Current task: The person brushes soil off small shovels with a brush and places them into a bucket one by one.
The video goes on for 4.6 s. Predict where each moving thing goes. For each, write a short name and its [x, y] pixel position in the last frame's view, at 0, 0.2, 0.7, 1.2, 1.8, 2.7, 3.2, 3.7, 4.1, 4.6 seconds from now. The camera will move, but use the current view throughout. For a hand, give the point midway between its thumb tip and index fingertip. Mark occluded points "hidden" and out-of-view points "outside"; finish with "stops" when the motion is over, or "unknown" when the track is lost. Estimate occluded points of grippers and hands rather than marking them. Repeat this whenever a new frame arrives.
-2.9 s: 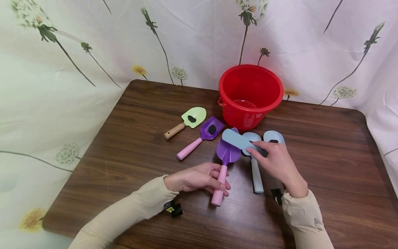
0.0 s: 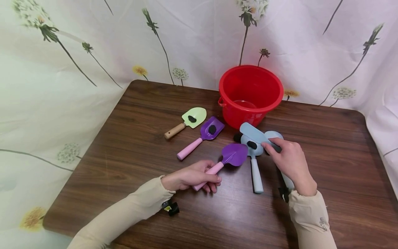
light blue brush: [258, 136] [256, 136] [239, 146] [233, 152] [237, 148] [248, 136] [252, 134] [256, 134] [251, 138] [237, 148]
pointed purple shovel with pink handle: [221, 164] [219, 160] [219, 155] [223, 160] [224, 163] [223, 167] [222, 167] [222, 165] stops
left hand: [212, 176] [213, 177] [213, 168] [217, 175] [217, 180] [215, 185] [214, 185] [214, 182] stops
right hand: [257, 143] [255, 144] [239, 153] [233, 158] [236, 155] [246, 143] [250, 142] [254, 141] [251, 145] [238, 154]

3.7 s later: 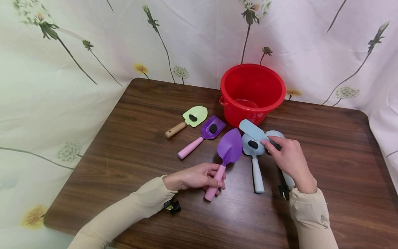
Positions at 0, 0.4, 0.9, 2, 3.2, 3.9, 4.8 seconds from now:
light blue brush: [257, 133] [252, 137] [238, 148] [237, 146] [256, 134] [257, 137] [240, 157]
right hand: [255, 141] [252, 145] [239, 154] [236, 152] [254, 142] [256, 145] [240, 162]

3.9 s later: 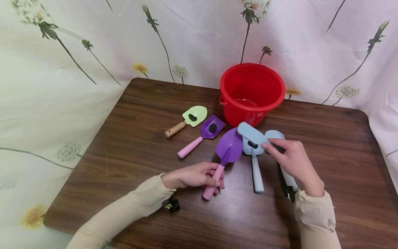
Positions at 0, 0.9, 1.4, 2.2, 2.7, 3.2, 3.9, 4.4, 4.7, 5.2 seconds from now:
light blue brush: [256, 137] [240, 157] [240, 154] [248, 145] [255, 136] [261, 135] [245, 148] [235, 155] [236, 152] [239, 147]
right hand: [256, 145] [239, 162] [241, 159] [247, 150] [254, 143] [260, 141] [246, 155] [234, 161] [234, 159] [238, 153]

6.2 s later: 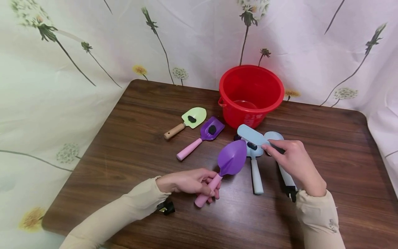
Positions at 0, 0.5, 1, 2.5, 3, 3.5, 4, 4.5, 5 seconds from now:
light blue brush: [257, 139] [270, 142] [285, 144] [291, 143] [295, 143] [291, 143] [292, 144] [291, 144] [288, 143]
pointed purple shovel with pink handle: [220, 174] [217, 153] [219, 109] [240, 102] stops
square purple shovel with pink handle: [201, 139] [201, 139] [201, 139] [201, 139] [201, 139] [201, 139] [202, 142] [203, 143] [207, 148]
left hand: [208, 192] [208, 170] [207, 119] [204, 102] [186, 134] [185, 145] [191, 150] [195, 154] [199, 160]
right hand: [256, 146] [269, 148] [282, 151] [290, 151] [294, 150] [290, 151] [291, 152] [290, 152] [287, 152]

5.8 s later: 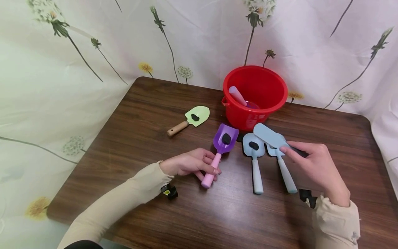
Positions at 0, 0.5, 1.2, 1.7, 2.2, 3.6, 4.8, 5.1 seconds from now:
light blue brush: [275, 140] [249, 147] [236, 154] [235, 153] [236, 147] [237, 146] [245, 137] [246, 137]
square purple shovel with pink handle: [219, 154] [223, 159] [222, 161] [221, 161] [219, 164] [219, 161] [221, 166] [222, 166]
black soil lump: [226, 138] [229, 145] [230, 143] [228, 142] [232, 136] hidden [248, 148] [248, 148]
left hand: [210, 168] [214, 173] [214, 178] [213, 179] [210, 182] [211, 179] [212, 184] [214, 184]
right hand: [274, 148] [249, 153] [234, 160] [233, 159] [235, 153] [237, 154] [244, 144] [245, 144]

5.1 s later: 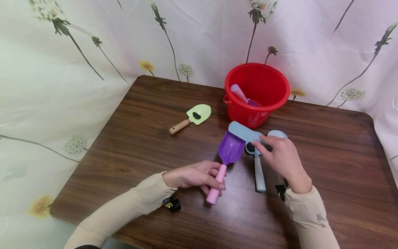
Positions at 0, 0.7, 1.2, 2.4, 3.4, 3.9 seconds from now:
light blue brush: [248, 135] [237, 152] [239, 146] [237, 154] [244, 141] [251, 133]
right hand: [247, 142] [236, 159] [240, 152] [237, 160] [244, 146] [249, 141]

